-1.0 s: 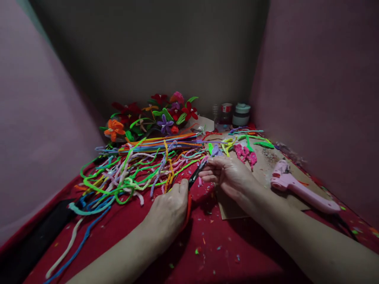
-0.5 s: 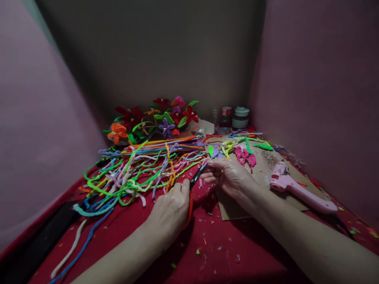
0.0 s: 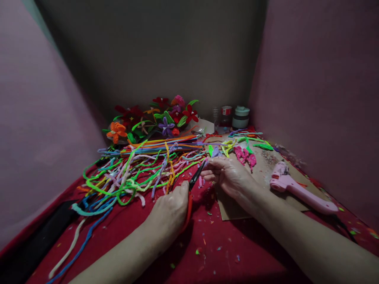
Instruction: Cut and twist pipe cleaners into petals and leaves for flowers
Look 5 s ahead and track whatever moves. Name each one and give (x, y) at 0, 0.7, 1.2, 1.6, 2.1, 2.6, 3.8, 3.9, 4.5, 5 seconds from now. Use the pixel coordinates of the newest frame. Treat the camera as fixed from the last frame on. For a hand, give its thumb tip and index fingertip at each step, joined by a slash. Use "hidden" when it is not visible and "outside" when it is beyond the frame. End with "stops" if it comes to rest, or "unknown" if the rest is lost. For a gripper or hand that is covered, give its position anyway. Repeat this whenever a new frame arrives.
right hand: (208, 161)/(210, 164) (205, 161)/(209, 165) (207, 163)/(207, 168) (208, 166)/(206, 168) (209, 168)/(207, 170) (207, 166)/(204, 168) (207, 170)/(202, 171) (207, 171)/(201, 172) (204, 174)/(197, 174) (203, 174)/(197, 173)

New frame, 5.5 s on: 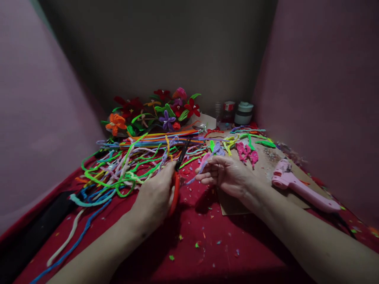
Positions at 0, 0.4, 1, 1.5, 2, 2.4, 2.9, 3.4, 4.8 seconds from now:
scissors with red and yellow handles: (177, 171) (182, 175) (184, 176) (174, 165) (171, 164) (172, 164) (173, 166) (173, 166) (188, 178)
lavender pipe cleaner: (193, 179) (181, 203) (184, 209) (221, 218) (245, 216) (226, 218) (226, 219) (227, 219) (223, 213)
left hand: (176, 181)/(179, 167) (196, 188)/(192, 175) (199, 191)/(195, 180) (191, 174)/(187, 168) (189, 176)/(183, 161) (186, 174)/(183, 161) (190, 177)/(186, 164) (187, 176)/(184, 164) (180, 188)/(186, 173)
right hand: (210, 163)/(209, 166) (207, 160)/(206, 162) (204, 157)/(209, 159) (199, 169)/(199, 164) (191, 183)/(191, 186) (190, 186)/(191, 184) (190, 187)/(194, 186) (191, 189)/(195, 186) (203, 166)/(208, 160)

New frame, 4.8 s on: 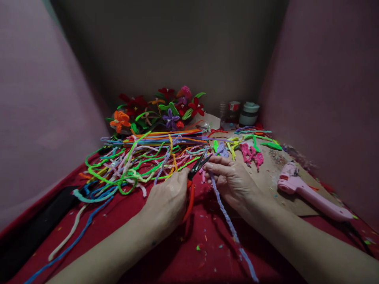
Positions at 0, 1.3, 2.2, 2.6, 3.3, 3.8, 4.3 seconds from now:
lavender pipe cleaner: (227, 216) (214, 216) (210, 216) (207, 159) (184, 221) (182, 226) (180, 228)
left hand: (182, 188)/(189, 173) (181, 192)/(189, 173) (182, 195)/(189, 176) (181, 194)/(188, 176) (178, 193)/(187, 180) stops
right hand: (206, 167)/(212, 160) (205, 167)/(207, 160) (204, 167)/(208, 159) (208, 159)/(208, 157) (216, 155)/(216, 159) stops

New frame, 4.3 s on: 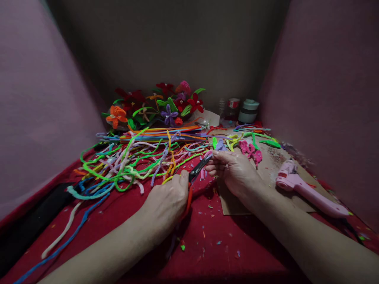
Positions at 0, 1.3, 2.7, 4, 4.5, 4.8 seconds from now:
scissors with red and yellow handles: (191, 179) (192, 181) (171, 207) stops
lavender pipe cleaner: (178, 225) (179, 224) (197, 166) (201, 163) (199, 161) (196, 163)
left hand: (177, 188)/(186, 177) (176, 192)/(185, 181) (183, 162)/(191, 164) (167, 151)/(176, 154) (176, 164)/(189, 166) (188, 165)/(191, 161)
right hand: (213, 153)/(214, 159) (212, 160)/(213, 160) (214, 153)/(218, 154) (223, 141)/(211, 143) (204, 163)/(199, 154) (204, 161)/(199, 174)

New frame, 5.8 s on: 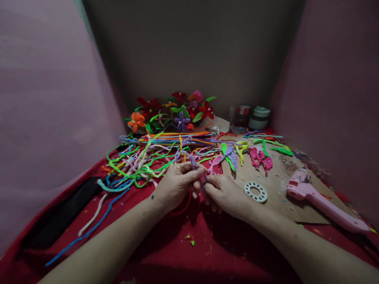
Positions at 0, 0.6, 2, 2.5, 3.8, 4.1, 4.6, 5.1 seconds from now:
lavender pipe cleaner: (197, 166) (193, 164) (192, 166) (194, 165) (203, 173) (202, 174) (200, 177) (195, 183)
left hand: (205, 170)/(207, 171) (200, 165)/(201, 168) (197, 164)/(192, 171) (200, 167)/(197, 171) (200, 177)/(201, 178) (199, 179)/(199, 181) (199, 182)/(197, 186) (201, 183)/(193, 190)
right hand: (201, 187)/(200, 193) (202, 175)/(202, 180) (198, 178)/(203, 186) (203, 175)/(201, 182) (202, 184)/(206, 188) (200, 185)/(207, 192) (201, 187)/(206, 193) (206, 185)/(203, 193)

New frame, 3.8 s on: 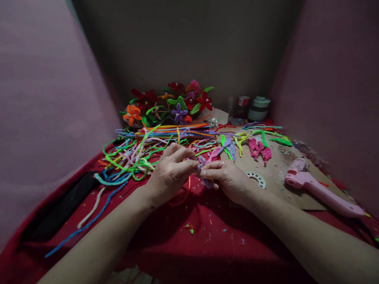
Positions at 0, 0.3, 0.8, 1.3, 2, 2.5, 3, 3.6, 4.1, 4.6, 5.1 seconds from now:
lavender pipe cleaner: (201, 164) (200, 165) (198, 168) (193, 175) (200, 173) (199, 169) (199, 175) (200, 175) (199, 177) (202, 168) (202, 167)
left hand: (198, 169)/(199, 169) (197, 171)/(197, 172) (197, 173)/(195, 177) (199, 174)/(191, 182) (201, 172)/(194, 181) (197, 167)/(194, 171) (194, 170)/(191, 176) (195, 169)/(194, 174) (201, 172)/(197, 175) (207, 177)/(202, 171) (210, 176)/(203, 165)
right hand: (201, 175)/(205, 179) (198, 176)/(205, 183) (199, 178)/(204, 184) (204, 176)/(201, 184) (202, 177)/(205, 188) (201, 172)/(205, 182) (200, 173)/(197, 180) (197, 179)/(200, 185) (200, 173)/(202, 181) (202, 167)/(208, 175) (201, 166)/(208, 172)

